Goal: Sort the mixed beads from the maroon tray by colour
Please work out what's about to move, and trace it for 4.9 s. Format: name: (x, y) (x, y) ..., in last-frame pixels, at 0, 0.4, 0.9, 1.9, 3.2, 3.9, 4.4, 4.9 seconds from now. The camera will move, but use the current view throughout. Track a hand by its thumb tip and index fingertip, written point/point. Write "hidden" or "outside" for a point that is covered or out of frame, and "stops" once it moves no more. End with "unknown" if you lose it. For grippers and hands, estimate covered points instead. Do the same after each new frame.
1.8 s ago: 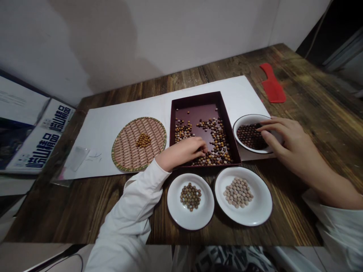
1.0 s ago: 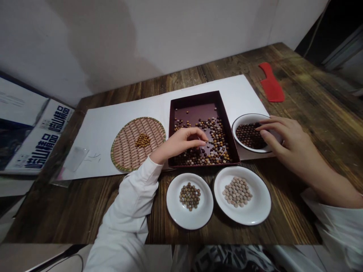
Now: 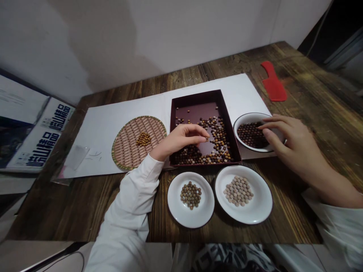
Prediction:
dark brown bead: (207, 139) (208, 145) (208, 152) hidden (272, 128) hidden hidden hidden
left hand: (208, 140)/(209, 139) (210, 146)/(212, 145) (208, 154)/(209, 154) (207, 159)/(207, 159) (209, 155)/(213, 154) (209, 153)/(212, 151) (215, 148)/(217, 146) (218, 153)/(219, 147)
right hand: (264, 132)/(259, 130) (234, 150)/(230, 145) (211, 152)/(211, 151) (214, 161)/(210, 160) (274, 128)/(270, 130) (268, 117)/(264, 122) (223, 152)/(219, 150) (219, 152)/(218, 149)

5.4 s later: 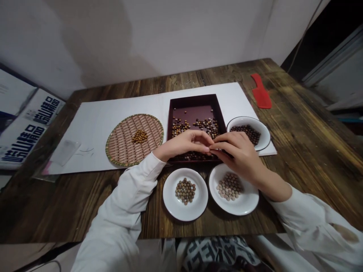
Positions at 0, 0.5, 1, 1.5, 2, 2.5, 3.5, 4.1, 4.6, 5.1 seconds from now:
olive green bead: (210, 149) (198, 186) (195, 187) (193, 181) hidden hidden hidden hidden hidden hidden
right hand: (213, 150)/(211, 149) (203, 187)/(200, 186) (200, 187)/(198, 187) (202, 183)/(196, 182) (201, 184)/(194, 182) (198, 185)/(191, 182) (196, 183)/(188, 179) (191, 185)/(185, 182) (191, 186)/(185, 183) (189, 191)/(187, 193)

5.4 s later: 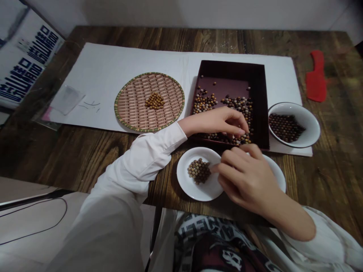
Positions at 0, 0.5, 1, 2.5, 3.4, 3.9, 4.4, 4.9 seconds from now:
pale beige bead: hidden hidden (248, 130) (264, 152) hidden hidden hidden hidden
left hand: (244, 135)/(247, 134) (247, 132)/(252, 130) (252, 132)/(251, 129) (254, 125)/(252, 128) (232, 143)/(242, 133) (230, 141)/(236, 142) (231, 138)/(234, 140) (243, 138)/(243, 139)
right hand: (219, 169)/(215, 172) (263, 129)/(261, 118) (244, 134)/(249, 128) (267, 151)/(258, 153) (263, 135)/(256, 132) (259, 136)/(252, 133) (259, 137)/(250, 135) (255, 139)/(245, 132)

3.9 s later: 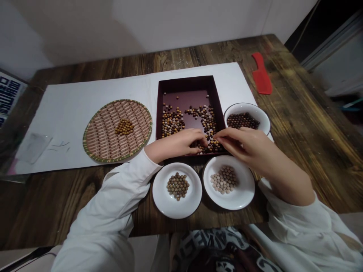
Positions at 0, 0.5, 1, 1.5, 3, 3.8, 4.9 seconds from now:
olive green bead: hidden hidden (205, 143) (205, 148) (188, 181) hidden hidden
left hand: (200, 150)/(206, 149) (200, 147)/(204, 147) (206, 146)/(208, 146) (208, 153)/(212, 151) (205, 145)/(211, 142) (206, 146)/(212, 142) (207, 147)/(207, 141)
right hand: (219, 141)/(214, 139) (218, 142)/(214, 140) (215, 145)/(207, 140) (214, 148)/(207, 149) (196, 177)/(191, 180) (197, 168)/(195, 170) (208, 148)/(205, 144)

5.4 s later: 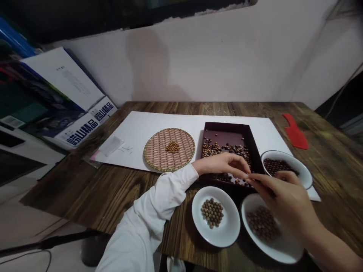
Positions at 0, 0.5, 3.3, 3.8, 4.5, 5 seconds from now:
golden yellow bead: (248, 178) hidden (177, 141) (177, 142) hidden hidden
left hand: (251, 180)/(249, 174) (248, 179)/(245, 172) (237, 172)/(250, 166) (238, 175)/(251, 172) (240, 177)/(252, 172) (237, 177)/(249, 176)
right hand: (251, 181)/(248, 177) (248, 150)/(253, 147) (176, 143)/(176, 138) (176, 143)/(177, 139) unknown

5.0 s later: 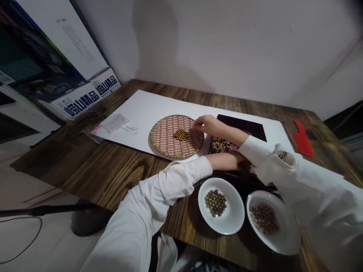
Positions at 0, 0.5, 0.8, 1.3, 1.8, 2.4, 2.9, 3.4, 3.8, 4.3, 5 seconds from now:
pale beige bead: hidden hidden (257, 161) (258, 165) (259, 170) (266, 192) (264, 194) (265, 190) hidden hidden hidden
left hand: (244, 173)/(256, 174) (257, 164)/(254, 164) (260, 163)/(256, 162) (264, 167)/(257, 163) (264, 172)/(259, 166) (260, 172)/(258, 166) stops
right hand: (193, 128)/(193, 128) (255, 146)/(249, 149) (257, 163)/(257, 160) (254, 167)/(258, 166) (263, 174)/(259, 172) (268, 194)/(265, 196) (266, 194)/(261, 195) (268, 191)/(263, 193) (298, 205)/(300, 221) (281, 210)/(284, 220) (269, 212)/(267, 213)

